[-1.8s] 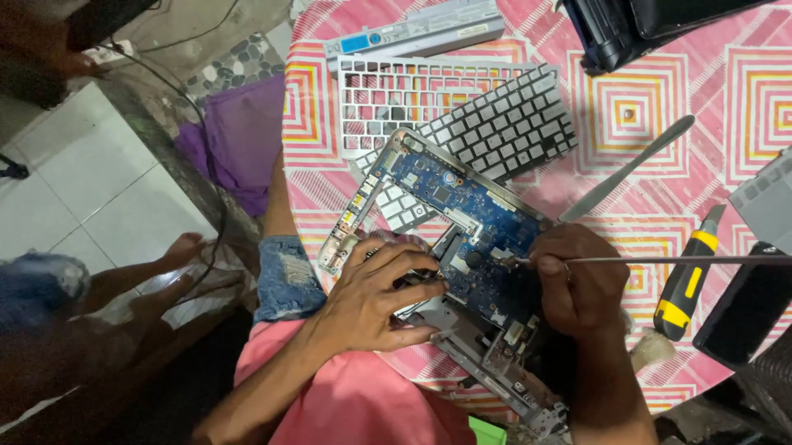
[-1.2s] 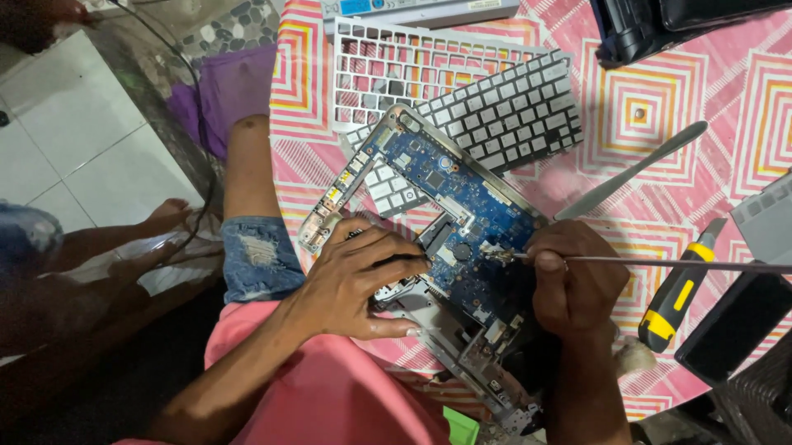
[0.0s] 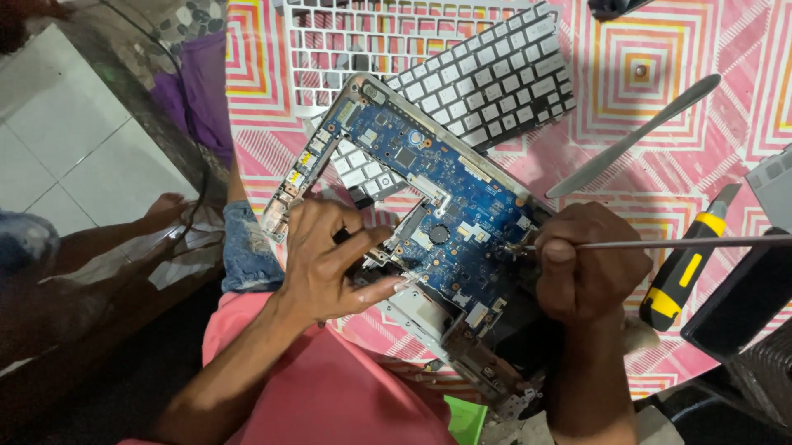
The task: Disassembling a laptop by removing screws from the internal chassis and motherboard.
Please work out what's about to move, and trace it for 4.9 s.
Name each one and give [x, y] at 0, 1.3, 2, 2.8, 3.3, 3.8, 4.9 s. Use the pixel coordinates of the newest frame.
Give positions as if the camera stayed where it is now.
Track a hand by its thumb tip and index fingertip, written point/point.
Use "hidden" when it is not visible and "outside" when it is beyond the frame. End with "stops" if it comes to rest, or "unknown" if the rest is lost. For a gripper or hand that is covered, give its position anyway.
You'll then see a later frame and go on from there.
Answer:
long screwdriver with blue and white handle: [681, 244] [677, 223] outside outside outside outside [709, 341]
blue laptop motherboard in metal frame: [443, 204] [439, 205] [447, 210] [438, 207] [436, 206] [427, 205] [422, 202]
left hand: [401, 280]/[388, 232] [401, 262]/[389, 232] [380, 336]/[391, 253] [398, 337]/[421, 277] [396, 333]/[418, 278] [390, 330]/[410, 282] [388, 320]/[408, 281]
right hand: [559, 239]/[541, 237] [564, 226]/[541, 233] [678, 259]/[633, 248] outside/[757, 392] [756, 444]/[727, 415] [767, 348]/[730, 339] [571, 299]/[558, 295]

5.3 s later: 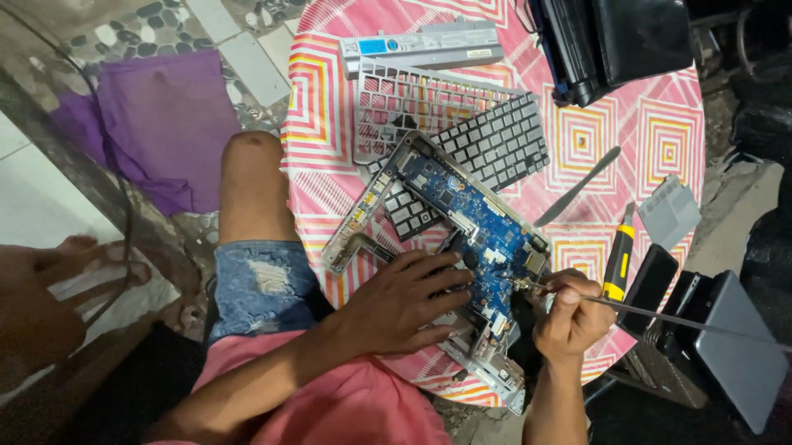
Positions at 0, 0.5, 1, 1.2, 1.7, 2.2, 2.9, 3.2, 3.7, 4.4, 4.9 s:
long screwdriver with blue and white handle: [687, 323] [694, 335] [692, 339] [696, 334] [692, 322] [691, 323] [685, 320] [686, 325] [760, 297] [734, 290] [731, 300]
blue laptop motherboard in metal frame: [476, 232] [478, 232] [482, 230] [485, 232] [484, 231] [483, 231] [482, 230] [484, 232] [494, 213] stops
left hand: [458, 329]/[469, 295] [457, 327]/[464, 300] [457, 327]/[465, 301] [459, 327]/[468, 301] [458, 324]/[465, 299] [460, 324]/[464, 299] [460, 325]/[465, 299] [461, 327]/[467, 301] [675, 344]/[682, 290] [666, 312]/[660, 302] [664, 327]/[648, 300]
right hand: [570, 292]/[552, 291] [583, 296]/[563, 294] [595, 298]/[575, 299] [588, 297]/[569, 298] [582, 286]/[563, 288] [578, 287]/[560, 287] [564, 281]/[553, 286] [550, 277]/[550, 287] [580, 284]/[590, 310] [548, 280]/[559, 294] [554, 274]/[558, 291]

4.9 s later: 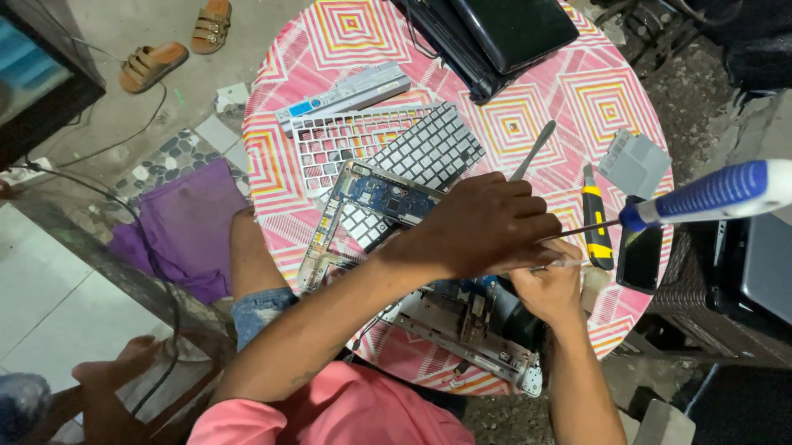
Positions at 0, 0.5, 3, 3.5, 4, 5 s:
long screwdriver with blue and white handle: [643, 214] [646, 224] [641, 287] [623, 270] [593, 241] [522, 274]
blue laptop motherboard in metal frame: [402, 201] [402, 201] [430, 212] [430, 209] [422, 219] [427, 220]
left hand: [561, 249]/[544, 232] [551, 246]/[545, 240] [440, 280]/[427, 251] [437, 277]/[423, 252] [429, 276]/[421, 250] [340, 222]/[321, 198]
right hand: [511, 248]/[521, 263] [519, 260]/[524, 270] [670, 159]/[673, 170] unknown

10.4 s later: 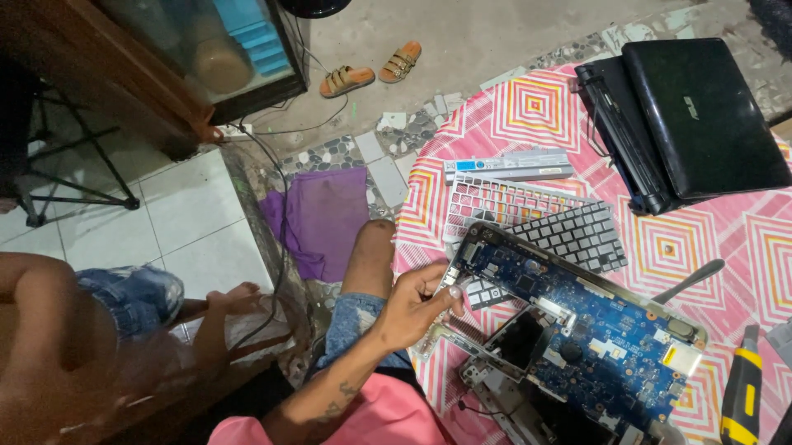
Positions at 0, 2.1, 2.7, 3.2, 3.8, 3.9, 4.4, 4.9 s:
long screwdriver with blue and white handle: hidden hidden [604, 442] outside outside outside outside outside
blue laptop motherboard in metal frame: [579, 315] [558, 310] [521, 300] stops
left hand: [454, 287]/[466, 273] [449, 292]/[446, 255] [433, 284]/[429, 248] [439, 282]/[436, 259] [493, 344]/[496, 314] [494, 352]/[497, 322] [465, 355]/[464, 343] [471, 364]/[474, 363]

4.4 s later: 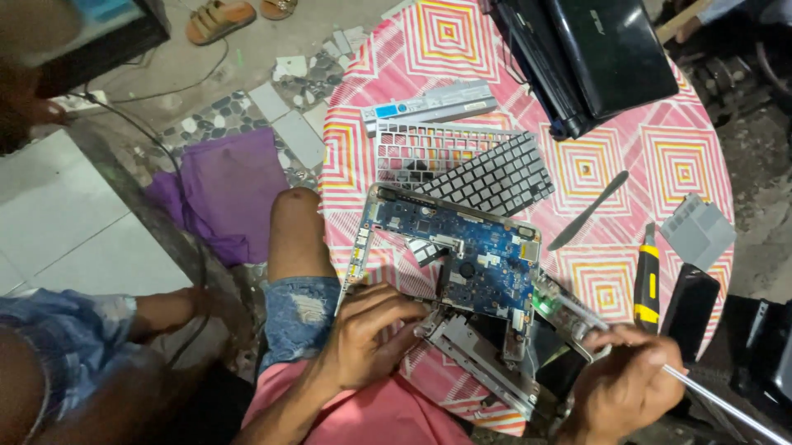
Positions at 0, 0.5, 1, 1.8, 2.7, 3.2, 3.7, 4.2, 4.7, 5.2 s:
long screwdriver with blue and white handle: [693, 386] [627, 360] [592, 324] [605, 327] [607, 326] [596, 312] [596, 301] [596, 312] [614, 324] [616, 343]
left hand: [427, 323]/[424, 312] [435, 329]/[437, 326] [420, 318]/[421, 303] [433, 306]/[439, 299] [436, 318]/[444, 309] [435, 323]/[438, 311] [445, 331]/[443, 317] [448, 329]/[435, 324] [418, 299]/[408, 293] [435, 306]/[427, 300]
right hand: [663, 354]/[621, 336] [558, 340]/[522, 346] [512, 335]/[497, 326] [504, 325]/[492, 323] [500, 321]/[490, 332] [499, 316]/[487, 326] [497, 315]/[485, 324] [499, 318]/[487, 326] [517, 316]/[503, 321] [511, 322]/[497, 325]

